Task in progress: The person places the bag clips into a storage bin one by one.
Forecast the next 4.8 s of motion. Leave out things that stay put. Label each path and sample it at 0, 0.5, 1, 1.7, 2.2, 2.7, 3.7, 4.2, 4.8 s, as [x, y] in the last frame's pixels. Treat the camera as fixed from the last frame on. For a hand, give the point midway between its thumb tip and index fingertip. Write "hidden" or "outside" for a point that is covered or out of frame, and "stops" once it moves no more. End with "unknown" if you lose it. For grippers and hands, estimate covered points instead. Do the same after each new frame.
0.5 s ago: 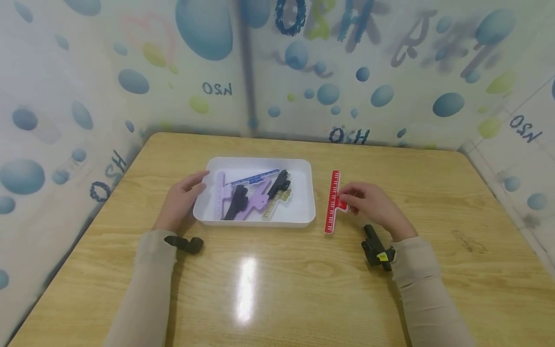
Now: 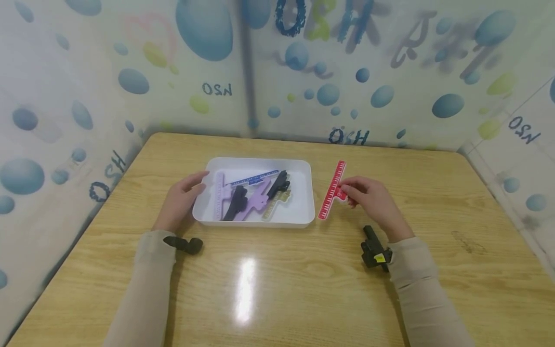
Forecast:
red bag clip: [333, 191] [322, 187] [301, 184] [292, 191] [293, 196] [293, 196] [288, 197] [289, 195] [291, 193]
right hand: [336, 186] [325, 182] [304, 179] [294, 186] [294, 191] [292, 192] [290, 197] [291, 198] [296, 194]

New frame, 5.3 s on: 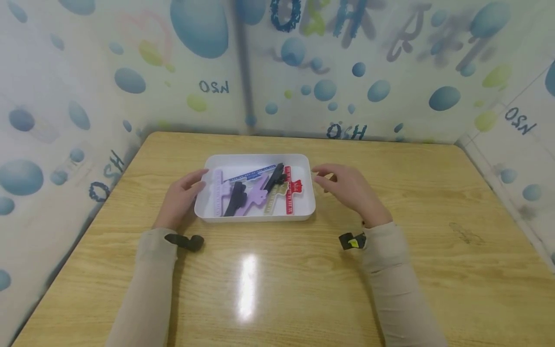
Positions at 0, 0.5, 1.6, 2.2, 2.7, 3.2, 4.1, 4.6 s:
black bag clip: [378, 241] [378, 241] [374, 242] [371, 240] [364, 230] [355, 222] [347, 201] [332, 183]
right hand: [308, 176] [332, 189] [353, 235] [352, 235] [356, 221] [353, 213] [352, 195] [338, 177]

